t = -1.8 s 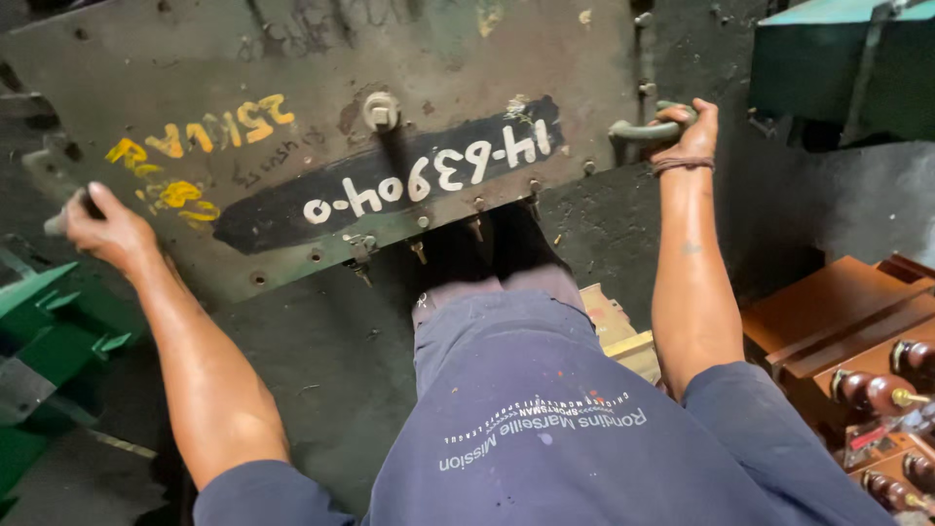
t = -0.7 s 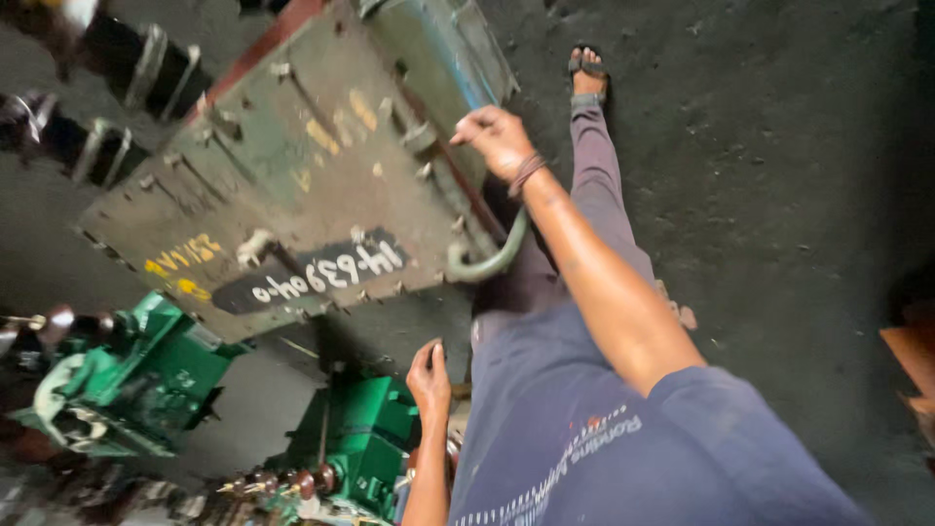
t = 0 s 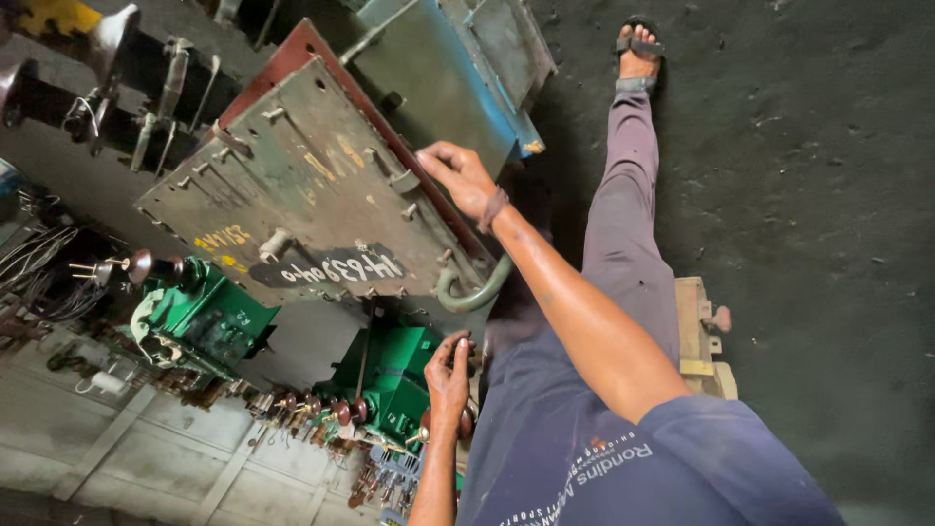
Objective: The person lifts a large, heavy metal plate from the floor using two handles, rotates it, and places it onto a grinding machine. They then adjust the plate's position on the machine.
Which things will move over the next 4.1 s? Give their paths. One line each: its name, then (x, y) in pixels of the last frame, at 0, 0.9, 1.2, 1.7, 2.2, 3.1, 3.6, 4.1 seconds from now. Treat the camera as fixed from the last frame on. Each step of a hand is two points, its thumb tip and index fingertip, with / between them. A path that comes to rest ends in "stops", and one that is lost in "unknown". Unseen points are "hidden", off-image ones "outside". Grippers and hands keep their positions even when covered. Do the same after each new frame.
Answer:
gray-green metal cover plate with painted numbers: (307, 205) (319, 219) (310, 228) (306, 256) (348, 242) (398, 135) (371, 138) (364, 136)
left hand: (464, 343)/(467, 334) (470, 330)/(475, 317) (457, 327)/(479, 311) (482, 320)/(493, 323) (481, 291)/(486, 297) (479, 250)/(486, 236) (457, 239)/(465, 224) (446, 232)/(457, 231)
right hand: (422, 159)/(417, 163) (407, 99)/(415, 119) (416, 120)/(443, 155) (168, 122)/(192, 118) (224, 119)/(267, 133) (432, 183)/(443, 152) (460, 267)/(489, 240) (467, 244)/(442, 254)

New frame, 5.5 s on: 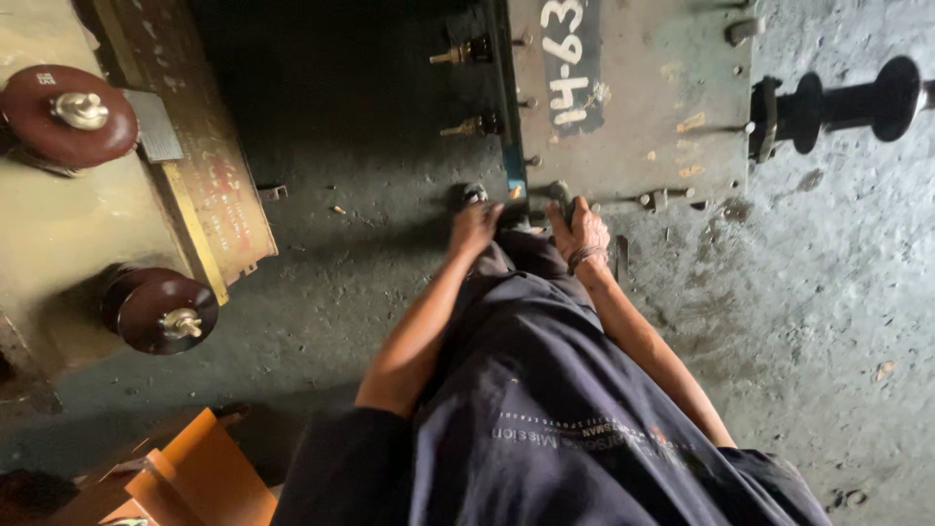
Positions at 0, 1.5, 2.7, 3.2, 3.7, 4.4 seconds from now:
gray-green metal cover plate with painted numbers: (631, 66) (645, 41) (601, 150) (649, 123) (648, 69) (644, 78)
right hand: (547, 206)/(571, 217) (553, 218)/(569, 256) (527, 252)/(554, 287) (559, 253)/(586, 278) (573, 257)/(597, 289) (552, 244)/(571, 280)

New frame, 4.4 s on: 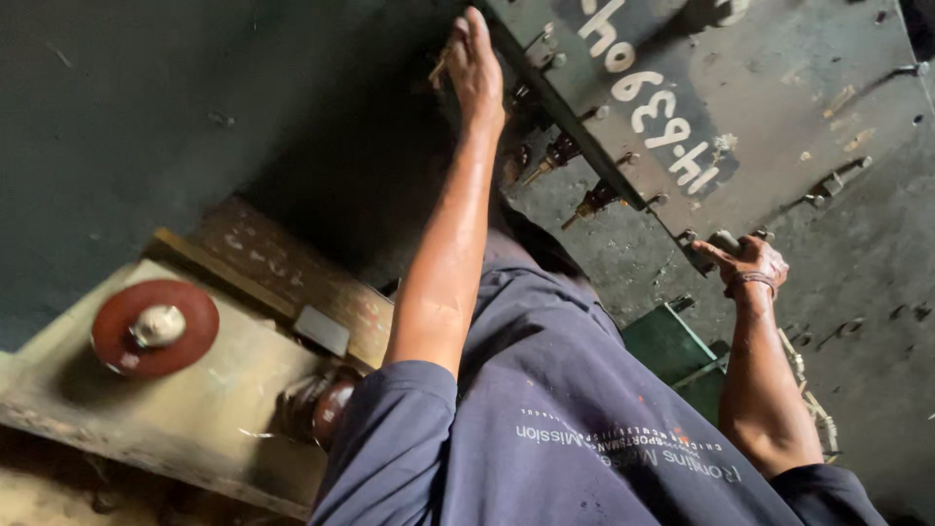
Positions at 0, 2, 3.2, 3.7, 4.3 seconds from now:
gray-green metal cover plate with painted numbers: (745, 73) (705, 23) outside outside outside
left hand: (473, 2)/outside outside outside outside outside
right hand: (695, 244)/(729, 262) (668, 268)/(695, 274) outside unknown

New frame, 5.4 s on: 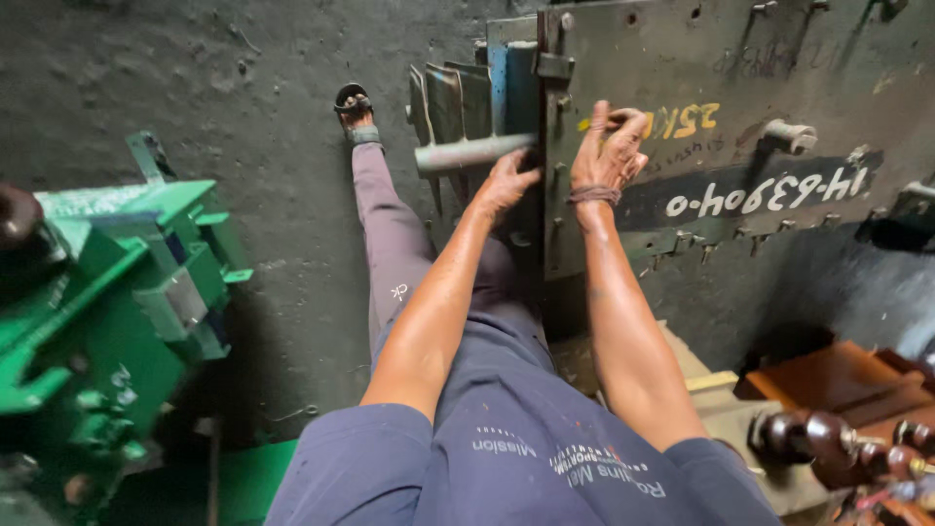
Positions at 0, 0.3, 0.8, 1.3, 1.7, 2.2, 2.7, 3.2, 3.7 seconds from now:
gray-green metal cover plate with painted numbers: (752, 124) (738, 119) (716, 129) (699, 160) (719, 158) (748, 143) (751, 135) (727, 154) (702, 162)
left hand: (551, 166)/(551, 141) (551, 184)/(550, 166) (539, 64)/(523, 36) (535, 49)/(510, 22) (510, 87)/(493, 61) (531, 119)/(512, 106) (696, 42)/(685, 36) (711, 36)/(693, 64) (699, 75)/(670, 48)
right hand: (597, 99)/(610, 114) (602, 107)/(619, 117) (596, 127)/(602, 144) (575, 116)/(580, 133) (584, 133)/(584, 154) (697, 98)/(695, 131) (678, 97)/(691, 124) (674, 82)/(662, 117) (646, 172)/(643, 198)

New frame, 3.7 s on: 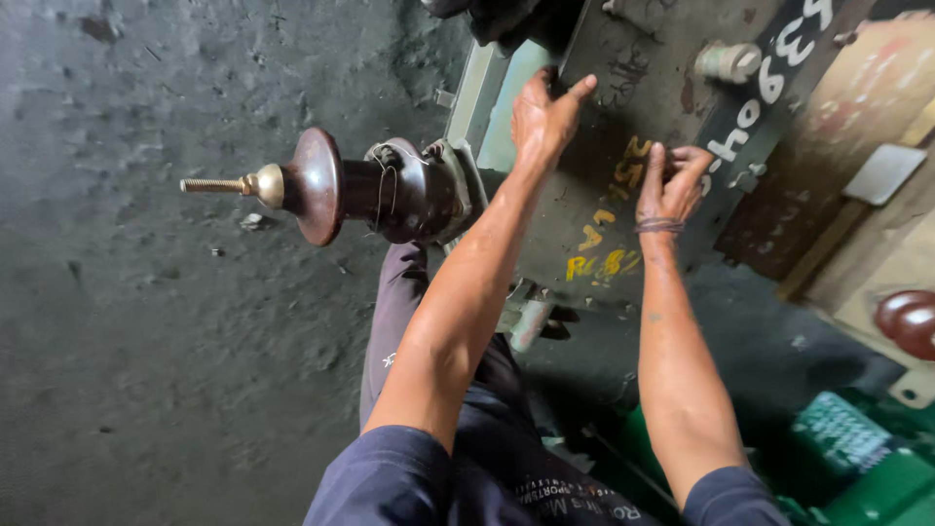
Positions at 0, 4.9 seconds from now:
gray-green metal cover plate with painted numbers: (687, 88) (592, 192)
left hand: (596, 72)/(550, 62) (508, 153)/(494, 136)
right hand: (651, 141)/(674, 147) (617, 151)/(648, 144)

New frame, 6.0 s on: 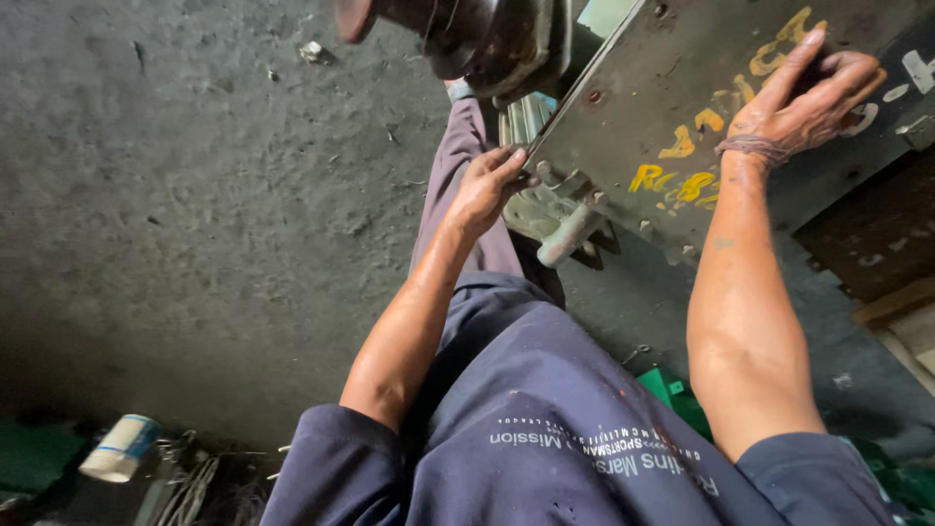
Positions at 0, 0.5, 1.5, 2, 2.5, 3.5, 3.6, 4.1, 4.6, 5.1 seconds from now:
gray-green metal cover plate with painted numbers: (723, 88) (790, 79) (826, 50) (837, 3) (738, 147) (680, 143) (675, 141) (681, 139) (662, 142) (659, 129)
left hand: (521, 150)/(537, 150) (554, 118)/(574, 118) (568, 87)/(582, 106) (571, 91)/(588, 102) (535, 125)/(555, 117) (574, 136)/(593, 146) (574, 135)/(590, 145) (592, 144)/(591, 128) (613, 154)/(595, 141) (615, 146)/(617, 141)
right hand: (816, 43)/(819, 74) (587, 158)/(610, 145) (587, 116)/(617, 114) (593, 67)/(639, 78) (545, 65)/(591, 68) (578, 139)/(601, 138) (581, 133)/(603, 137) (620, 175)/(647, 182) (588, 284)/(599, 289) (619, 194)/(643, 195)

